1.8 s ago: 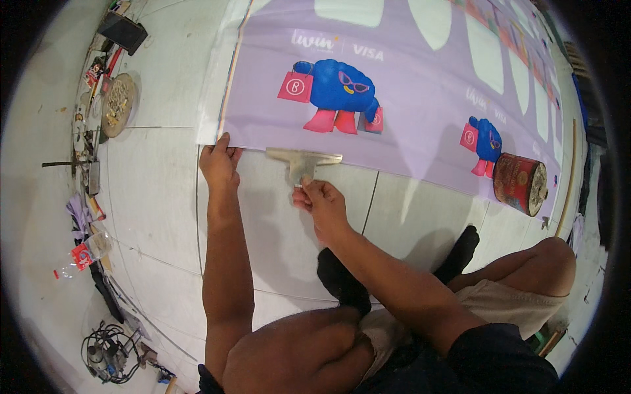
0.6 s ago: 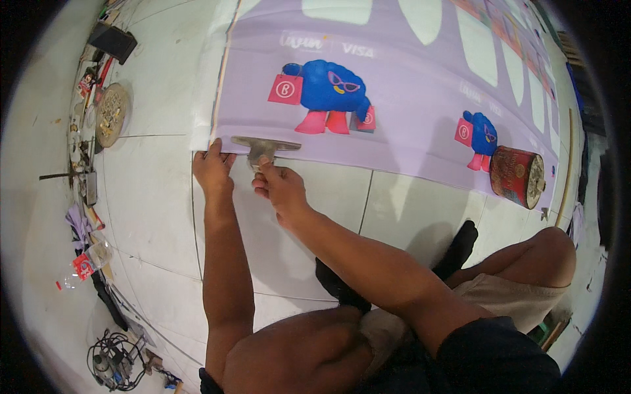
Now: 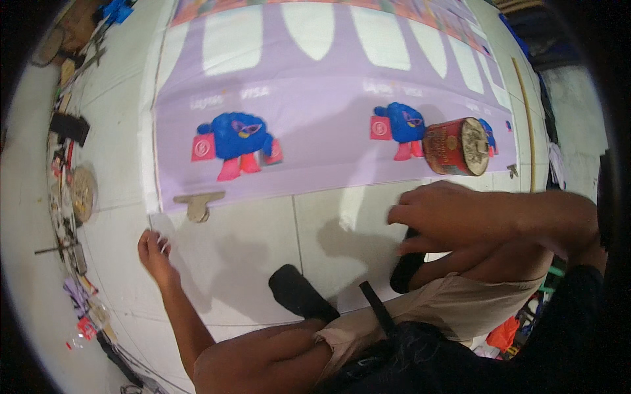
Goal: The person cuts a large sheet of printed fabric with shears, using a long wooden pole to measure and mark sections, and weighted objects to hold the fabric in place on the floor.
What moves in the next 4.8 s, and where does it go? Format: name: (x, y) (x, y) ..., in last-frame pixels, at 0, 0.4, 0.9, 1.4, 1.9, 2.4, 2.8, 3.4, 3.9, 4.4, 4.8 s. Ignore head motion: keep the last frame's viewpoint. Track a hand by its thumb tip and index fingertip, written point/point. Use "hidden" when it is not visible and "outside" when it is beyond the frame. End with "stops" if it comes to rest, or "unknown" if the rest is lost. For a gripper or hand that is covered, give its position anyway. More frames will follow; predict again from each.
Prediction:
left hand: (154, 230)/(155, 226) (241, 393)/(222, 356) (306, 392)/(284, 377) (527, 340)/(515, 315) (542, 346)/(534, 336) unknown
right hand: (408, 262)/(406, 233) (452, 289)/(445, 264) (425, 335)/(424, 318) (546, 355)/(534, 347) (508, 357)/(502, 360) (554, 296)/(550, 302) (580, 224)/(578, 225) unknown

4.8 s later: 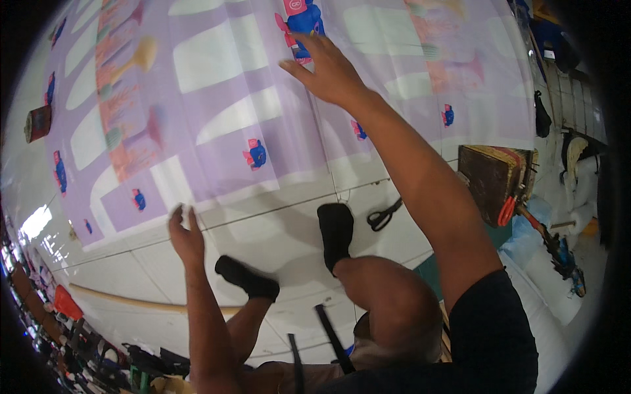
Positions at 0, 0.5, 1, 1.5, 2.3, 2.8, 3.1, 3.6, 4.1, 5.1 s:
long wooden pole: (168, 307) (168, 307) (168, 307) (168, 307) (168, 307) (168, 307) (168, 307) (139, 301) (119, 321) (112, 168)
lilac printed fabric sheet: (256, 79) (260, 74) (261, 70) (249, 70) outside outside outside (123, 69) stops
left hand: (194, 210)/(181, 206) (222, 172)/(192, 165) (219, 185)/(188, 180) (221, 184)/(192, 179) (246, 42)/(223, 30) (255, 43)/(229, 31) (192, 99)/(178, 76) (198, 295)/(198, 318) (161, 305)/(165, 303) (143, 196)/(128, 198)
right hand: (285, 65)/(295, 39) (341, 57)/(348, 35) unknown

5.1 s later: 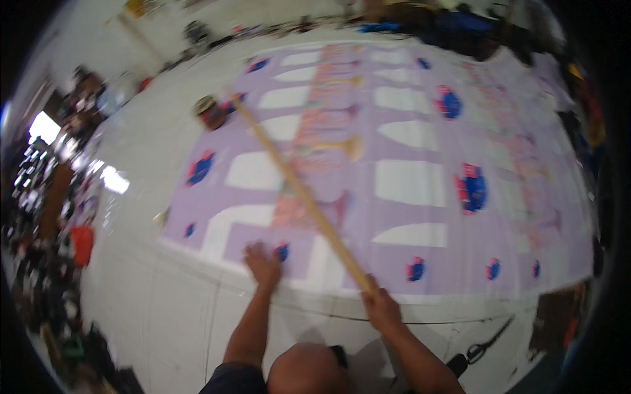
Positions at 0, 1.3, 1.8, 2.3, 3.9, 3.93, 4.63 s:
long wooden pole: (306, 200) (412, 167) (475, 159) (433, 144) (460, 204) (445, 209) (428, 214)
left hand: (276, 251)/(259, 242) (267, 277)/(251, 273) (258, 289)/(243, 285) (253, 284)/(240, 280) (253, 265)/(240, 258) (254, 265)/(240, 258) (302, 265)/(287, 246)
right hand: (364, 296)/(373, 277) (434, 256)/(444, 242) (480, 233)/(489, 224) (457, 234)/(465, 217) (446, 238)/(449, 235) (431, 241)/(436, 237) (406, 259)/(413, 241)

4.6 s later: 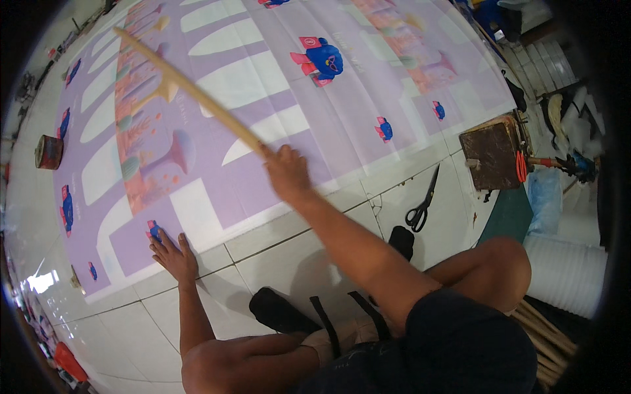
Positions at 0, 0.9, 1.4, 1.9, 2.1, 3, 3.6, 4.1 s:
long wooden pole: (222, 114) (360, 59) (237, 70) (225, 143) (241, 157) (335, 39) (208, 89) (233, 26)
left hand: (180, 236)/(158, 230) (156, 265)/(145, 268) (167, 262)/(151, 266) (185, 248)/(165, 246) (192, 247)/(172, 242) (116, 314)/(105, 302) (265, 336)/(227, 287) (242, 346)/(213, 296)
right hand: (266, 167)/(261, 146) (372, 105)/(380, 92) (338, 121)/(333, 98) (412, 174)/(404, 156) (399, 184)/(392, 166) (387, 108)/(392, 94) (319, 115)/(310, 96) (286, 57)/(284, 43)

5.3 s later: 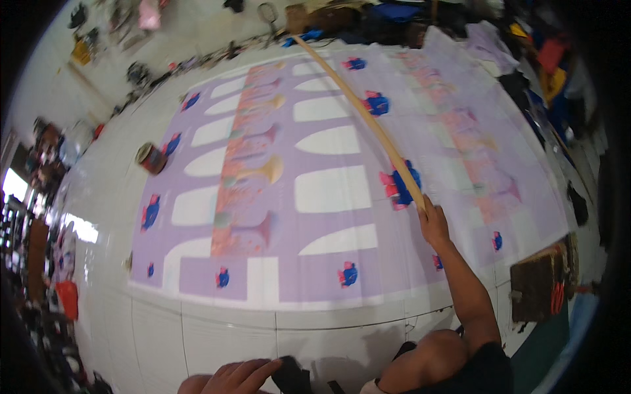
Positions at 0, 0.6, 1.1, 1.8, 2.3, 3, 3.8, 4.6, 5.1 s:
long wooden pole: (382, 135) (213, 347) (211, 346) (217, 343) (228, 343) (203, 344) (166, 355) stops
lilac printed fabric sheet: (340, 158) (340, 158) (340, 158) (340, 158) (340, 158) (340, 158) (340, 158) (340, 158) (349, 194)
left hand: outside/(278, 364) outside/(298, 374) outside/(239, 392) unknown
right hand: (417, 214)/(422, 198) (344, 353)/(332, 338) (355, 352)/(343, 331) (374, 349)/(365, 324) (397, 337)/(397, 320) (332, 359)/(319, 340) (359, 336)/(357, 322) (366, 307)/(365, 298) (406, 262)/(413, 245)

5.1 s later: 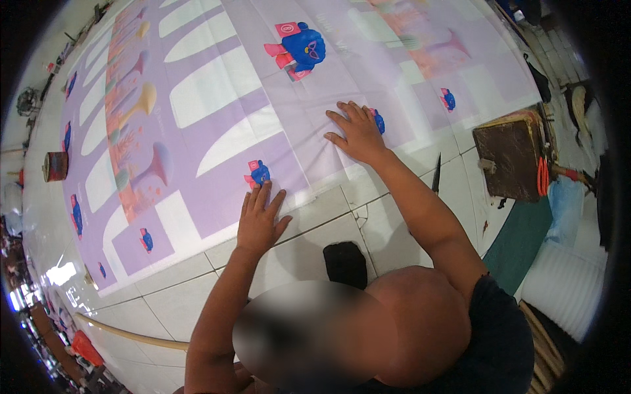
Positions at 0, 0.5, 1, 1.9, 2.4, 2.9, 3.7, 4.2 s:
black shears: (436, 181) (436, 181) (436, 181) (436, 181) (436, 181) (436, 181) (436, 181) (432, 205)
lilac printed fabric sheet: (246, 84) (251, 74) (226, 54) (188, 62) (183, 56) (189, 58) (224, 49) (249, 77)
left hand: (286, 219)/(282, 192) (286, 220)/(287, 196) (193, 229)/(178, 230) (172, 249)/(177, 249) (171, 247)/(175, 247) (174, 252)/(180, 253) (300, 207)/(296, 190) (302, 206)/(301, 195)
right hand: (330, 137)/(332, 114) (318, 160)/(317, 136) (296, 185)/(291, 164) (304, 178)/(300, 155) (307, 177)/(303, 153) (305, 178)/(302, 155) (299, 180)/(294, 158) (419, 225)/(429, 219)

